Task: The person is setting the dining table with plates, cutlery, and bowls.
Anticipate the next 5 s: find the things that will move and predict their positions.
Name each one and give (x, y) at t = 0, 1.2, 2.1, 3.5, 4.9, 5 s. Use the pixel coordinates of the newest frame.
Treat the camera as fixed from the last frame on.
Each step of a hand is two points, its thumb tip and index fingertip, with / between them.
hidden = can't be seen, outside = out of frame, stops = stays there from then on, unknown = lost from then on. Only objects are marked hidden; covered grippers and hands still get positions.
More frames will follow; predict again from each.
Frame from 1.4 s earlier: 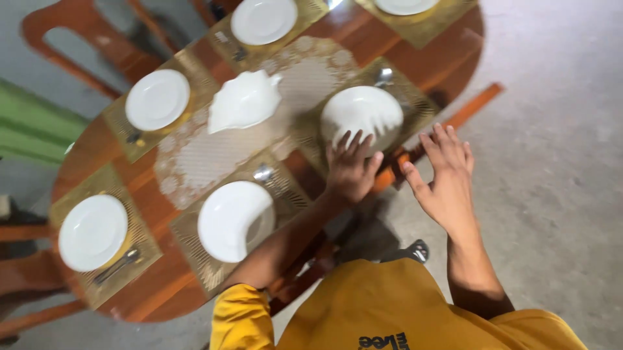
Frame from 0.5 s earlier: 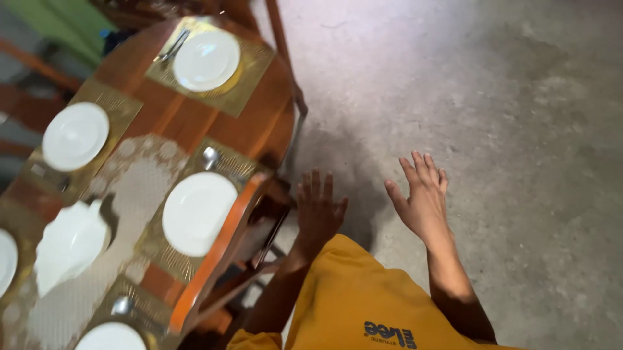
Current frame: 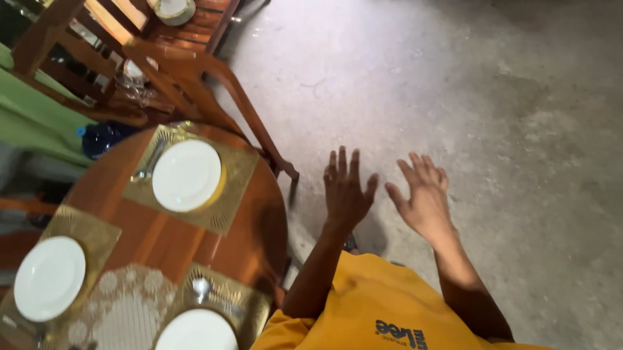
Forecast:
left hand: (374, 175)/(354, 150) outside outside outside outside outside
right hand: (387, 189)/(400, 163) outside outside outside outside outside

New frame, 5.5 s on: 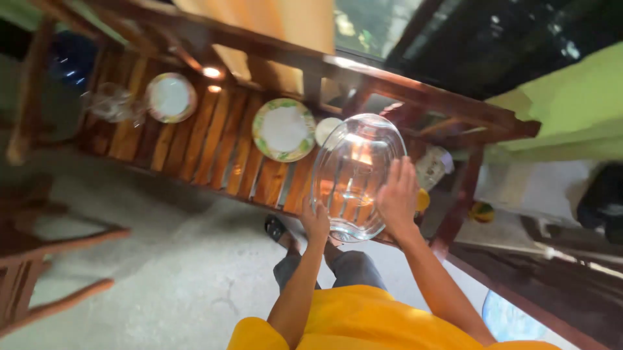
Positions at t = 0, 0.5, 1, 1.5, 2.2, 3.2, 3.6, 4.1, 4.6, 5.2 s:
clear oval glass baking dish: (358, 178) (226, 253) (101, 335) outside outside outside outside outside outside outside
left hand: (320, 203)/(317, 195) (179, 292)/(165, 279) outside outside outside outside outside outside outside outside
right hand: (387, 186)/(398, 160) (183, 260)/(179, 221) (120, 310)/(99, 285) (37, 264)/(48, 251) outside outside outside outside outside outside

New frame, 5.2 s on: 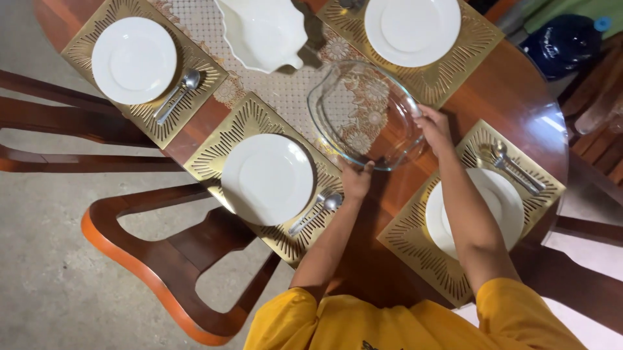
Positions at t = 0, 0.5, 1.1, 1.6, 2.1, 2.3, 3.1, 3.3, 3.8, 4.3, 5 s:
clear oval glass baking dish: (368, 115) (360, 113) (354, 118) (345, 106) (345, 106) (345, 106) (345, 106) (345, 106) (345, 106) (345, 106) (351, 111)
left hand: (372, 161)/(346, 152) (390, 171)/(352, 162) (385, 176)/(348, 170) (387, 179)/(349, 169) (401, 220)/(369, 209) (401, 237)/(368, 223) (443, 308)/(416, 301) (450, 282)/(420, 277) (444, 233)/(413, 234) (417, 178)/(378, 175) (408, 168)/(372, 160)
right hand: (414, 119)/(414, 104) (408, 125)/(409, 110) (384, 113)/(384, 119) unknown

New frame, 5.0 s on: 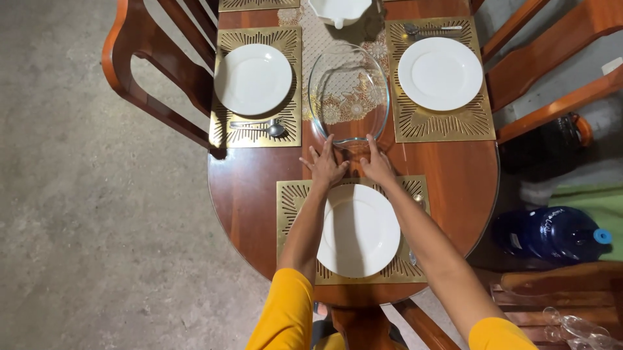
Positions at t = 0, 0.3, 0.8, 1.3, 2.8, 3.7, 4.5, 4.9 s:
clear oval glass baking dish: (349, 95) (349, 95) (349, 98) (354, 108) stops
left hand: (348, 164)/(331, 134) (347, 165)/(329, 133) (339, 175)/(320, 141) (340, 194)/(323, 162) outside/(331, 339) (234, 210)/(221, 173) (297, 113)/(286, 80) (331, 59)/(307, 39)
right hand: (362, 160)/(370, 133) (359, 161)/(368, 132) (356, 167)/(364, 137) (375, 187)/(385, 154) outside/(416, 346) (260, 206)/(279, 167) (337, 104)/(362, 85) (360, 52)/(385, 34)

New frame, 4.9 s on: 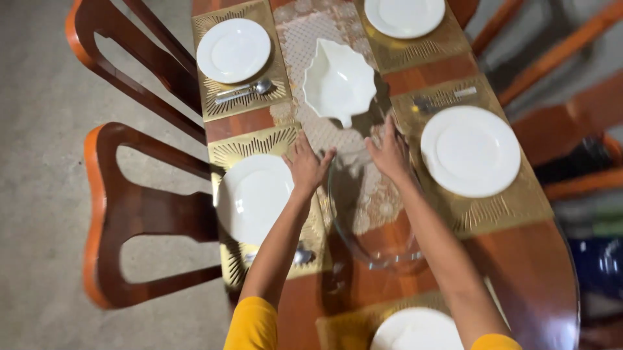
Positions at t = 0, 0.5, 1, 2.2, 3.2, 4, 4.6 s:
clear oval glass baking dish: (375, 209) (375, 209) (375, 209) (376, 206) (375, 201) (366, 231) (366, 231)
left hand: (334, 151)/(301, 132) (333, 122)/(305, 107) (328, 120)/(304, 108) (337, 212)/(321, 196) (347, 224)/(326, 204) outside outside
right hand: (367, 140)/(391, 114) (357, 117)/(373, 94) (358, 115)/(374, 91) (418, 216)/(420, 203) (410, 212)/(419, 198) outside outside

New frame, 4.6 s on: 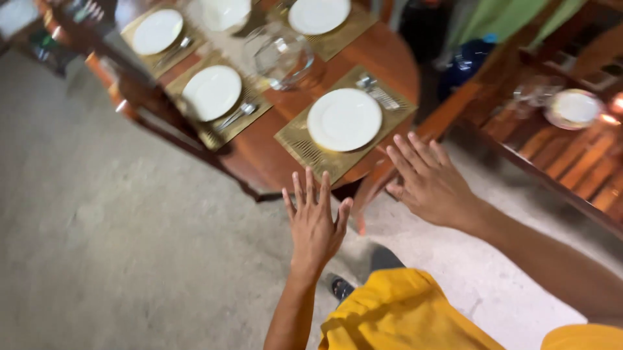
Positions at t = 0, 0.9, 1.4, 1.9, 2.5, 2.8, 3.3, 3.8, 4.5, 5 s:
left hand: (348, 199)/(324, 170) outside outside outside outside outside outside outside outside outside
right hand: (390, 189)/(393, 146) outside outside outside outside outside outside outside outside outside

